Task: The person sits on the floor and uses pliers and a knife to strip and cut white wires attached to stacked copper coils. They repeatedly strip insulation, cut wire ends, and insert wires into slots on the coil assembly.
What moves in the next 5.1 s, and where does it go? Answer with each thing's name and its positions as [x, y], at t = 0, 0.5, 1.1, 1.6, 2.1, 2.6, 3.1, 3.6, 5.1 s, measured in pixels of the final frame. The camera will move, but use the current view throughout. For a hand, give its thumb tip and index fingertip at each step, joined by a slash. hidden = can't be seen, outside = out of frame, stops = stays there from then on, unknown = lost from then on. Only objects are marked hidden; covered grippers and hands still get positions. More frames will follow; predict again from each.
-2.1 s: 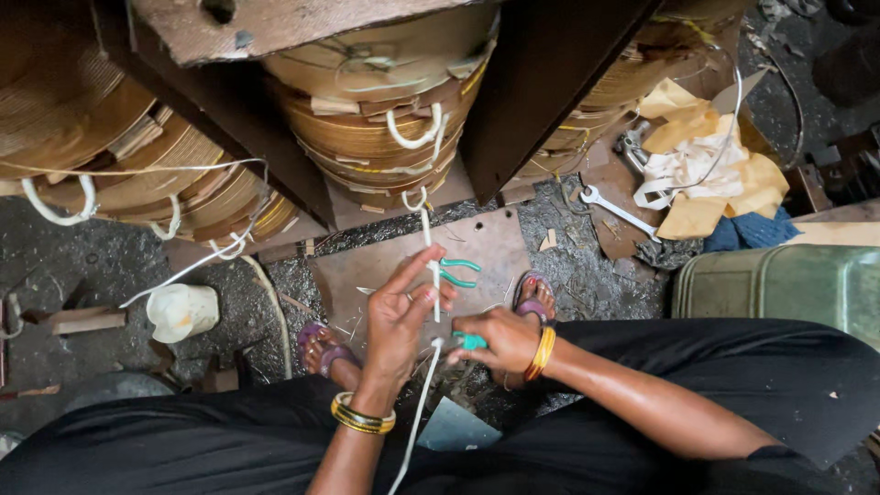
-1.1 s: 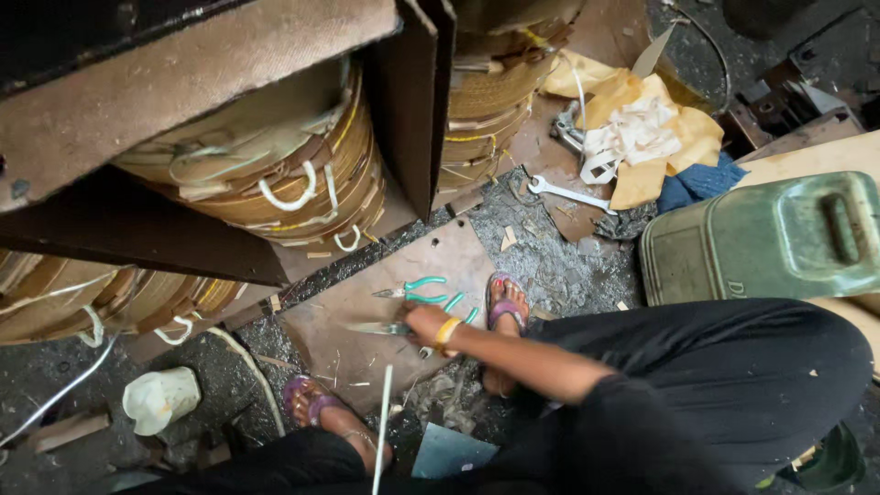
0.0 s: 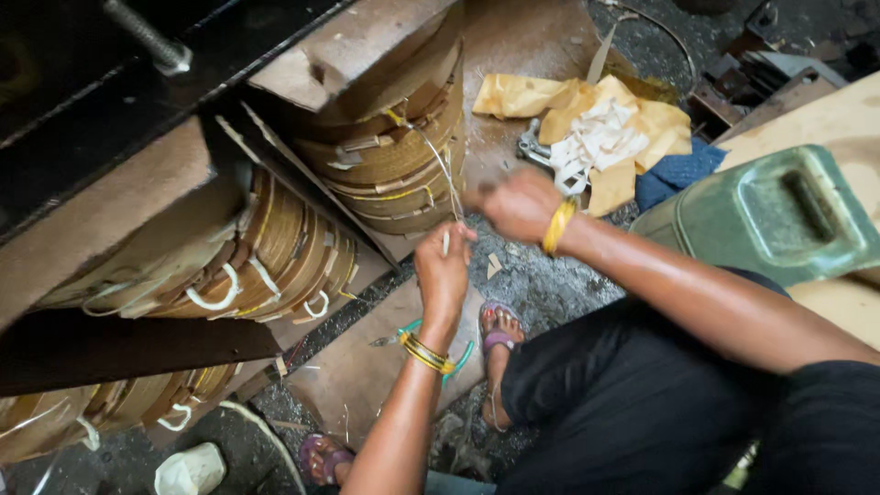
teal-handled wire cutters: [458, 360] [458, 360] [458, 360] [458, 360] [458, 360] [439, 370] [477, 258] [510, 273] [450, 305]
metal knife: [472, 201] [468, 175] [466, 219] [466, 245] [447, 280] [431, 308] stops
short white sleeve piece: [445, 243] [450, 281] [443, 317] [447, 331] [425, 280] [407, 292] [423, 291] hidden [327, 351]
thin white coil lead wire: [452, 197] [453, 215] [451, 233] [453, 226] [440, 214] [431, 207] [438, 207] [439, 198] [439, 198]
left hand: [459, 225]/[471, 240] [460, 263]/[469, 276] [461, 297]/[475, 310] [458, 307]/[477, 324] [448, 263]/[466, 266] [426, 272]/[433, 280] [440, 274]/[448, 284] [434, 278]/[430, 263] [344, 334]/[354, 333]
right hand: [491, 211]/[482, 207] [489, 209]/[465, 199] [497, 255]/[485, 244] [458, 259]/[458, 269] [451, 322]/[453, 322] [448, 365]/[437, 349] [470, 280]/[466, 276] [517, 292]/[525, 281] [469, 317]/[465, 302]

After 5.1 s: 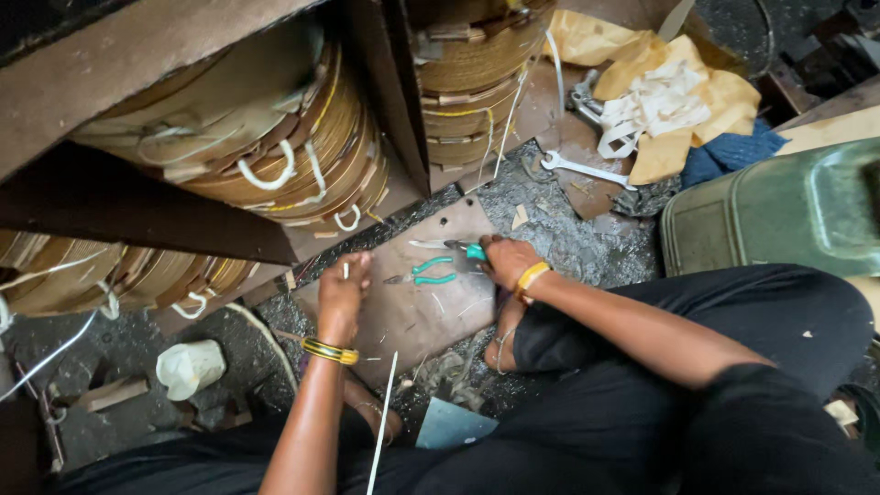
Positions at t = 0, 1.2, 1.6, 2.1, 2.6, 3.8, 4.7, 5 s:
teal-handled wire cutters: [470, 249] [446, 295] [435, 328] [438, 331] [438, 332] [454, 290] stops
short white sleeve piece: [345, 271] [343, 325] [334, 330] [350, 331] [360, 334] [458, 159] stops
short white sleeve piece: hidden hidden hidden hidden [396, 309] [493, 220] stops
long white sleeving tube: [382, 422] [332, 416] [337, 405] [364, 405] [379, 405] [412, 386] stops
left hand: [365, 257]/[374, 259] [379, 315]/[383, 304] [370, 344]/[379, 280] [385, 348]/[396, 284] [389, 353]/[396, 284] [498, 159]/[502, 154] stops
right hand: [489, 264]/[487, 248] [455, 313]/[460, 309] [431, 352]/[414, 340] [431, 353]/[412, 333] [435, 350]/[435, 331] [490, 205]/[491, 196] [490, 197]/[489, 187] [487, 199]/[487, 190]

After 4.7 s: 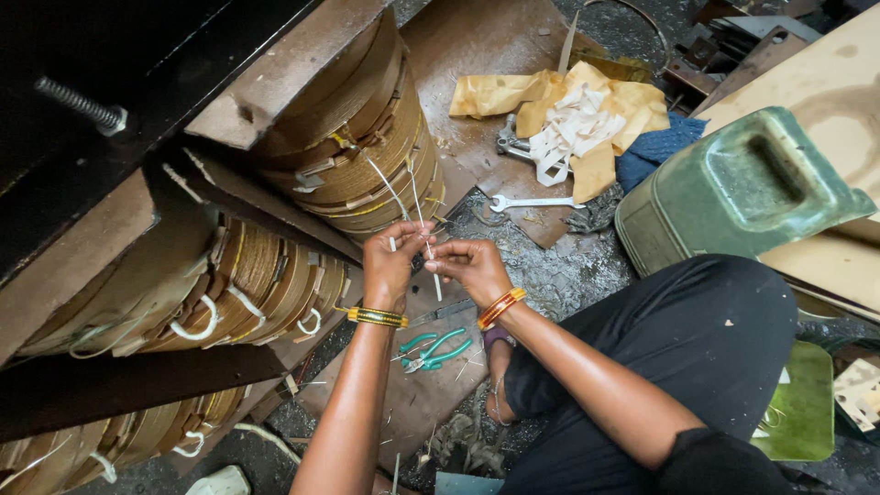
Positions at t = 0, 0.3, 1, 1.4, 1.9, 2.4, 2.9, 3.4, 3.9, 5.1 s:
short white sleeve piece: [392, 245] [390, 245] [391, 214] hidden hidden hidden [391, 212] [395, 211] [400, 217] [444, 289]
short white sleeve piece: [436, 281] [438, 282] [430, 223] [429, 215] [422, 209] [424, 192] [425, 186] [423, 184] [421, 176] [421, 176]
thin white coil lead wire: [415, 199] [415, 200] [414, 179] [414, 178] [409, 176] [412, 171] [412, 169] [437, 206] [446, 213] [446, 213]
thin white coil lead wire: [389, 188] [389, 188] [389, 188] [389, 188] [389, 188] [389, 188] [389, 188] [389, 188] [389, 188] [399, 204]
left hand: [425, 233]/[429, 226] [424, 232]/[428, 226] [422, 201]/[426, 193] [418, 182]/[415, 183] [414, 181]/[411, 180] [405, 168]/[415, 163] [412, 190]/[423, 183] [417, 190]/[428, 187] [389, 213]/[410, 208] [423, 260]/[432, 253]
right hand: [430, 265]/[428, 256] [429, 267]/[428, 258] [430, 195]/[439, 192] [427, 218]/[424, 217] [424, 220]/[421, 220] [433, 212]/[438, 220] [437, 214]/[441, 221] [437, 214]/[443, 223] [450, 224]/[444, 222] [439, 285]/[439, 280]

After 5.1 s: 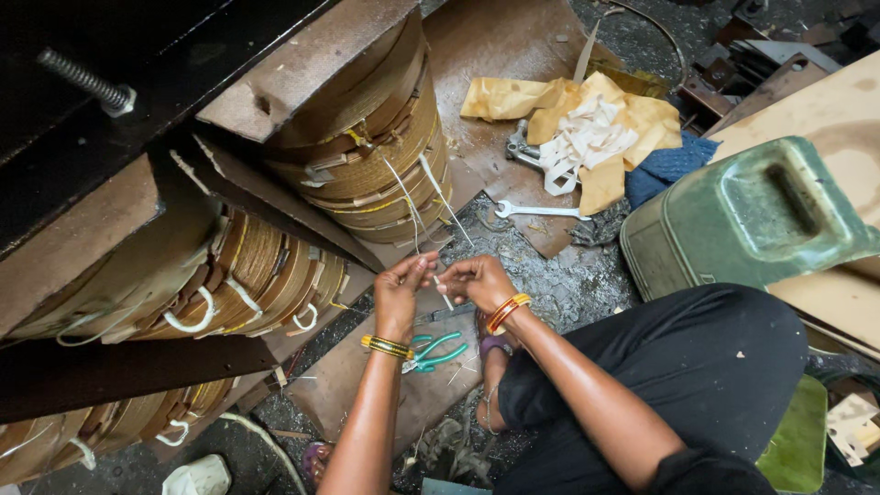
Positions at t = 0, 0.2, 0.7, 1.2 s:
short white sleeve piece: [444, 293] [440, 290] [437, 288] [434, 252]
left hand: [425, 261]/[435, 255] [426, 261]/[437, 255] [425, 259]/[436, 253] [422, 223]/[426, 218]
right hand: [439, 288]/[439, 283] [436, 284]/[437, 279] [431, 277]/[432, 273] [429, 242]/[426, 239]

